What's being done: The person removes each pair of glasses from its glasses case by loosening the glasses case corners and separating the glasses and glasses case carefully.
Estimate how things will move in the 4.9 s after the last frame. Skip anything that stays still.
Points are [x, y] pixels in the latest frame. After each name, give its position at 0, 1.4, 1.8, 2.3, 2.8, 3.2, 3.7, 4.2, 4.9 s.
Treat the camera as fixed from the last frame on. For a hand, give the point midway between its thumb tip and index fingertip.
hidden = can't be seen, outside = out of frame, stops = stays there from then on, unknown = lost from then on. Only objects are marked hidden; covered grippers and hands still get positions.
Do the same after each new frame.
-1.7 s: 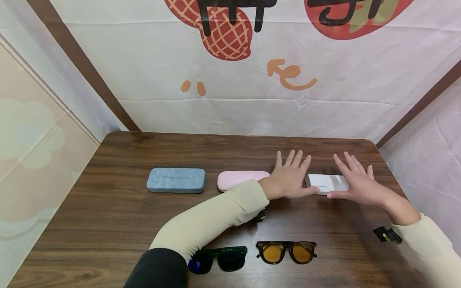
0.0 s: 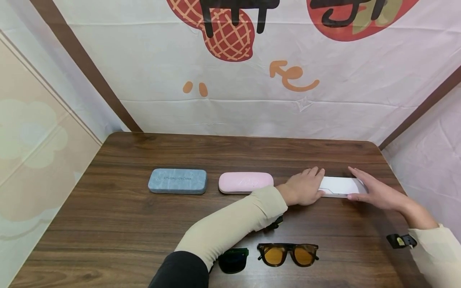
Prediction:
white glasses case: [337, 186] [337, 187] [338, 187] [338, 187] [336, 188] [336, 188] [334, 191] [330, 193] [322, 197]
left hand: [315, 180] [312, 183] [312, 183] [312, 183] [310, 183] [311, 185] [309, 188] [304, 191] [294, 195]
right hand: [337, 181] [336, 186] [336, 185] [336, 185] [334, 185] [334, 186] [333, 189] [330, 191] [321, 197]

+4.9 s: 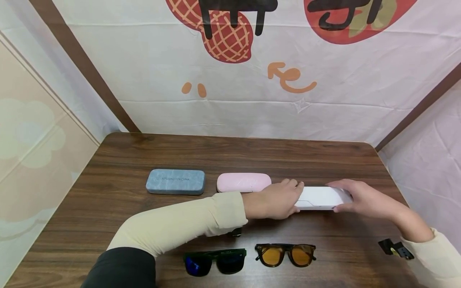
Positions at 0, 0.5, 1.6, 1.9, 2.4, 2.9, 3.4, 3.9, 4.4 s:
white glasses case: [319, 198] [309, 201] [278, 208] [273, 208] [266, 212] stops
left hand: [292, 196] [282, 198] [255, 205] [248, 207] [241, 211] stops
right hand: [319, 198] [310, 200] [284, 209] [278, 209] [270, 210] [267, 209] [269, 209] stops

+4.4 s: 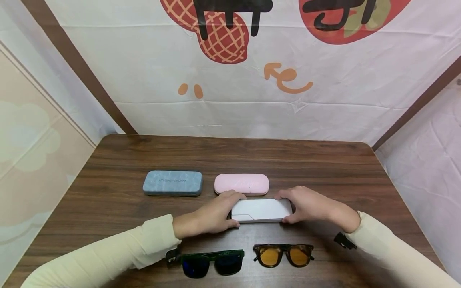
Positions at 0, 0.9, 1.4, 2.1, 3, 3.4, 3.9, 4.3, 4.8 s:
right hand: [268, 210] [269, 208] [268, 205] [267, 202] [268, 202] [269, 202] [268, 197] [270, 197] [271, 195]

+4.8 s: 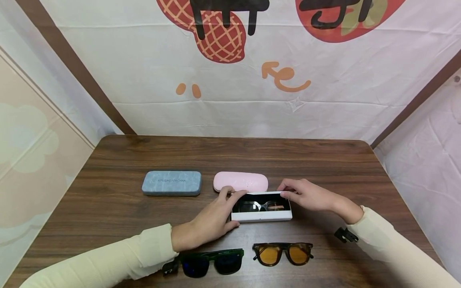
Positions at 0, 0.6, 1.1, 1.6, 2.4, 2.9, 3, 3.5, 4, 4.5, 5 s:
right hand: [269, 194] [269, 190] [269, 190] [269, 190] [275, 183] [268, 190] [266, 192] [257, 200] [252, 203] [253, 206] [252, 207]

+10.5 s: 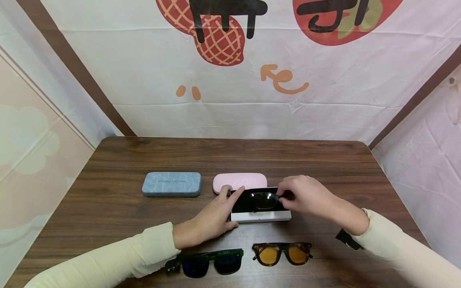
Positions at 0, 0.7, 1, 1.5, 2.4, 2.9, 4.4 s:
dark brown sunglasses: [278, 202] [288, 204] [293, 203] [303, 207] [321, 217] [331, 225] [348, 241]
right hand: [271, 199] [279, 200] [285, 201] [295, 205] [312, 217] [324, 225] [341, 240]

